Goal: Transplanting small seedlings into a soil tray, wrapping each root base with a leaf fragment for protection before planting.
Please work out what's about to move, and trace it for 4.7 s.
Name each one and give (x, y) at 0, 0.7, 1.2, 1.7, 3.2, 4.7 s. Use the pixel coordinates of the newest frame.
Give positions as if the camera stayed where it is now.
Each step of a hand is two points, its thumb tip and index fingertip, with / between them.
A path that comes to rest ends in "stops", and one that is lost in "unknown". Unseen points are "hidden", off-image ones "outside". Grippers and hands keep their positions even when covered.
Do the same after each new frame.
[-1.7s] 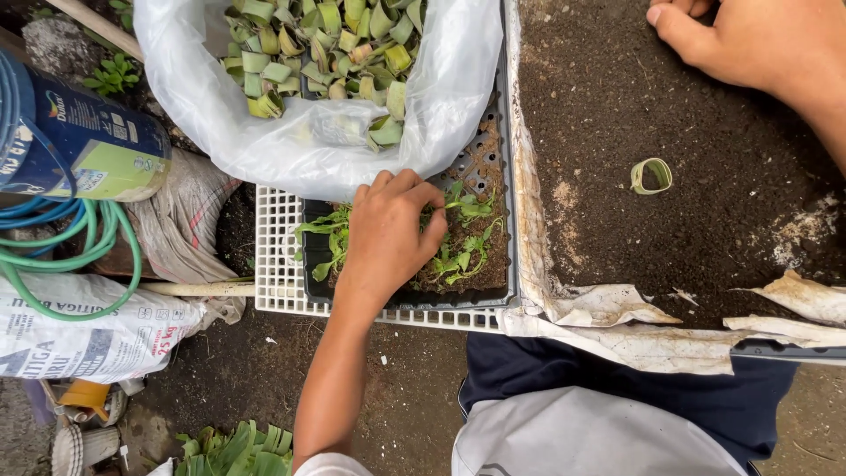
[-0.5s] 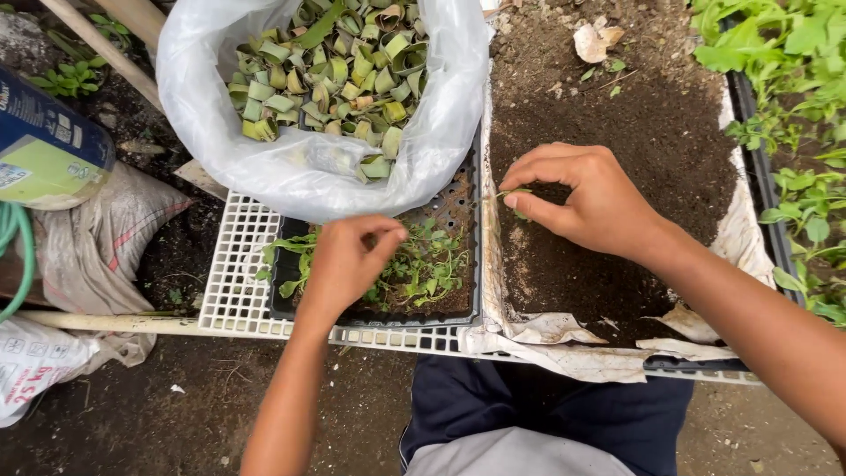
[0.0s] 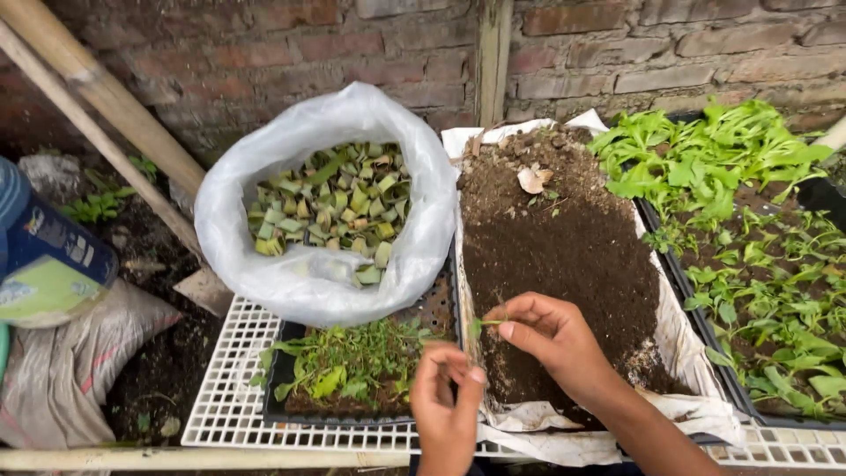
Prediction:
small green seedling: (482, 325) (530, 330) (522, 330) (514, 336) (547, 294) (542, 295)
left hand: (479, 362)/(473, 364) (517, 329)/(525, 320) (520, 355)/(515, 337) (541, 329)/(547, 327) (550, 307)/(547, 307) (539, 303)/(540, 309)
right hand: (500, 329)/(496, 322) (530, 347)/(529, 332) (529, 336)/(528, 330) (546, 340)/(544, 338) (585, 259)/(563, 275) (559, 361)/(543, 324)

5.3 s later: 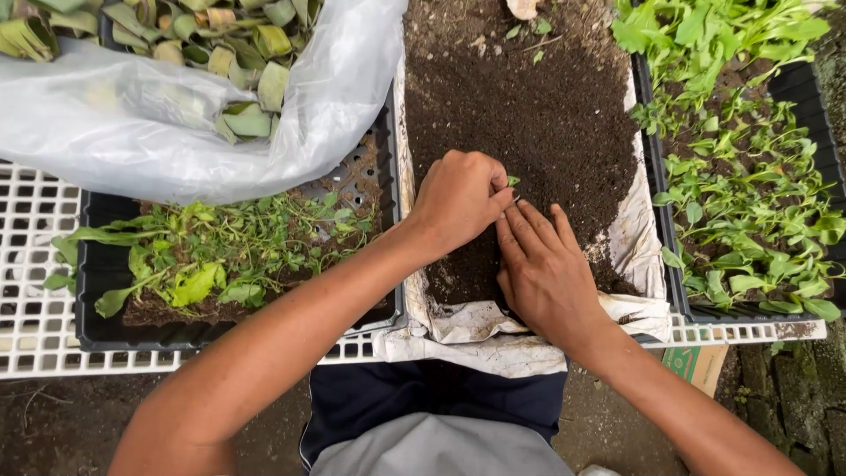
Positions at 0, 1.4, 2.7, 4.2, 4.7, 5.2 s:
rolled green leaf ring: hidden (479, 155) (497, 150) (492, 157) (496, 151) (519, 193)
small green seedling: (513, 182) (487, 114) (503, 129) (496, 138) (501, 139) (526, 181)
left hand: (507, 190)/(502, 196) (494, 147)/(487, 118) (501, 177)/(491, 129) (498, 178)/(493, 131) (499, 166)/(503, 133) (518, 199)/(526, 179)
right hand: (504, 264)/(496, 216) (521, 163)/(519, 95) (523, 135)/(511, 116) (505, 156)/(496, 126) (509, 149)/(497, 126) (526, 198)/(517, 181)

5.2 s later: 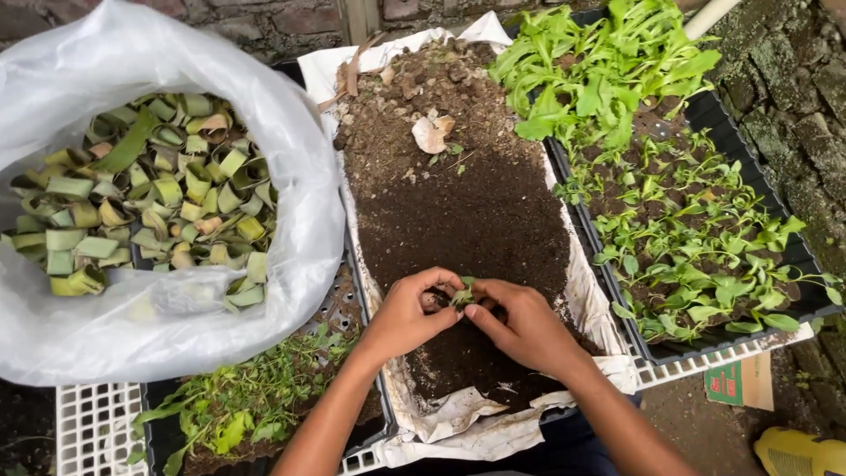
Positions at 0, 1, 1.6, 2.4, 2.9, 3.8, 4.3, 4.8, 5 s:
rolled green leaf ring: (461, 301) (620, 132) hidden hidden hidden hidden hidden hidden hidden
small green seedling: (464, 291) (611, 126) hidden hidden hidden hidden hidden hidden hidden
larger long-leaved seedling: (164, 411) (164, 411) (164, 411) (164, 411) (129, 444) outside (162, 465) stops
left hand: (458, 310)/(465, 287) (467, 306)/(467, 265) (470, 306)/(472, 273) (467, 430)/(459, 425) (150, 430)/(142, 406) outside (123, 433)/(108, 412) (203, 427)/(196, 414) (183, 433)/(182, 426)
right hand: (465, 308)/(459, 289) (625, 128)/(625, 137) (614, 142)/(611, 132) (503, 356)/(494, 345) (490, 366)/(483, 344) (487, 383)/(473, 357) (488, 380)/(474, 356) stops

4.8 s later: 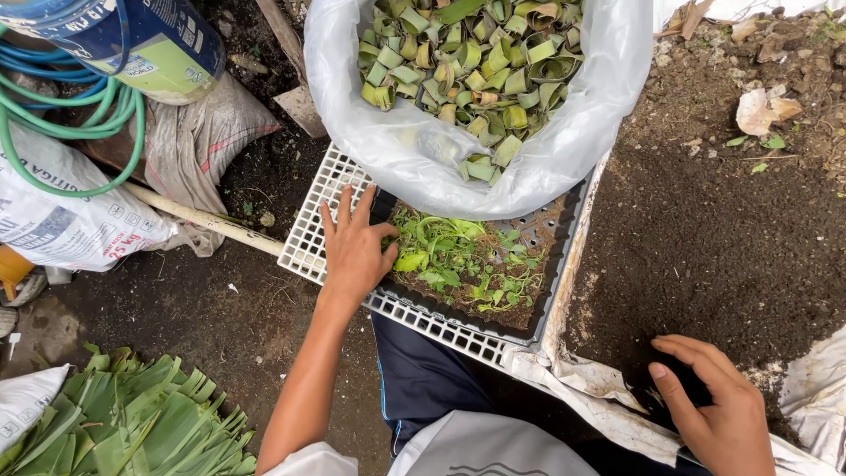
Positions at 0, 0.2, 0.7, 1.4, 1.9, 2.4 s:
thin seedling with oval leaf: hidden hidden (343, 230) (438, 283) (418, 320) (646, 333)
left hand: (399, 249)/(399, 237) (392, 242)/(394, 237) (343, 210)/(344, 204) (440, 294)/(444, 283) (440, 330)/(443, 319) (565, 280)/(569, 256)
right hand: (657, 372)/(654, 346) (657, 370)/(654, 347) (663, 371)/(662, 348) (536, 310)/(520, 298) (654, 325)/(659, 289) (785, 416)/(779, 402)

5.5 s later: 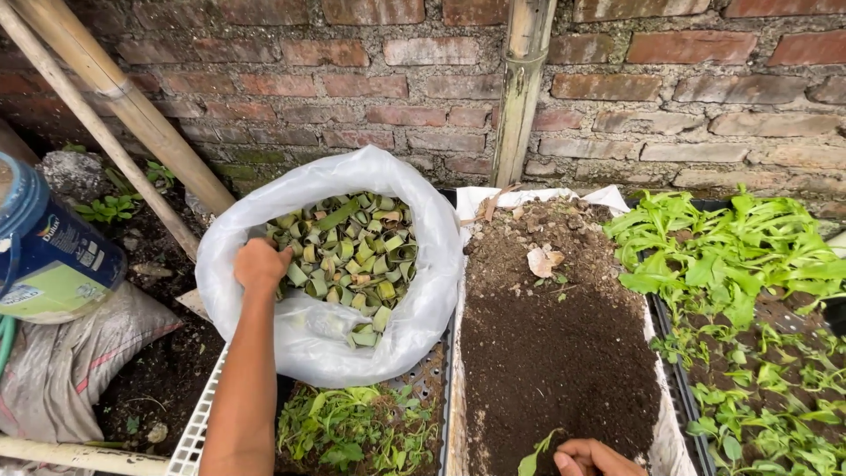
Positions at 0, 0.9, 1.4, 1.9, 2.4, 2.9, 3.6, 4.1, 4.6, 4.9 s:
thin seedling with oval leaf: (534, 457) (534, 457) (534, 457) (534, 457) (534, 457) (534, 457) (594, 438) (588, 442) (563, 451) (512, 411)
rolled green leaf ring: hidden hidden (284, 268) outside outside outside (542, 408) stops
left hand: (293, 248)/(279, 260) (285, 248)/(299, 248) (303, 265)/(300, 266) outside/(526, 469) outside outside/(476, 460) (542, 423)/(543, 392) (543, 440)/(553, 406) (569, 475)/(574, 453) (537, 426)/(540, 413)
right hand: (558, 454)/(556, 453) (554, 461)/(551, 457) (551, 457)/(547, 449) outside outside outside/(532, 433) (582, 420)/(580, 410) (579, 435)/(573, 423) (555, 425)/(547, 405) (551, 452)/(548, 413)

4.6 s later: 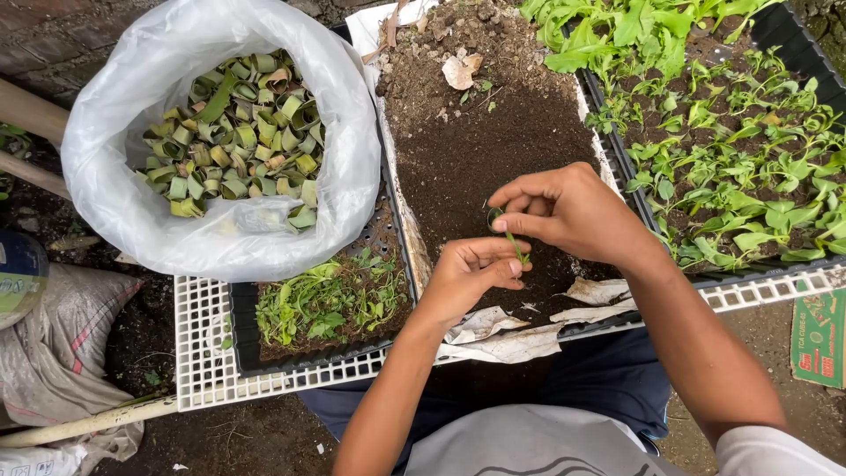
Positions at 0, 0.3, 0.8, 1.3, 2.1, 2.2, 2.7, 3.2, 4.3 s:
thin seedling with oval leaf: (516, 247) (462, 231) (508, 251) (514, 258) (475, 254) (456, 246) (492, 218) hidden hidden
left hand: (525, 266)/(528, 247) (489, 236)/(490, 224) (521, 268)/(523, 220) (523, 254)/(532, 245) (494, 254)/(498, 246) (475, 244)/(479, 235) (482, 217)/(487, 213) (475, 222)/(490, 212) (472, 220)/(481, 219)
right hand: (501, 226)/(490, 210) (503, 251)/(494, 220) (523, 250)/(516, 250) (541, 253)/(540, 258) (517, 256)/(515, 250) (523, 241)/(520, 213) (490, 274)/(506, 243) (493, 246)/(490, 237) (497, 237)/(490, 205)

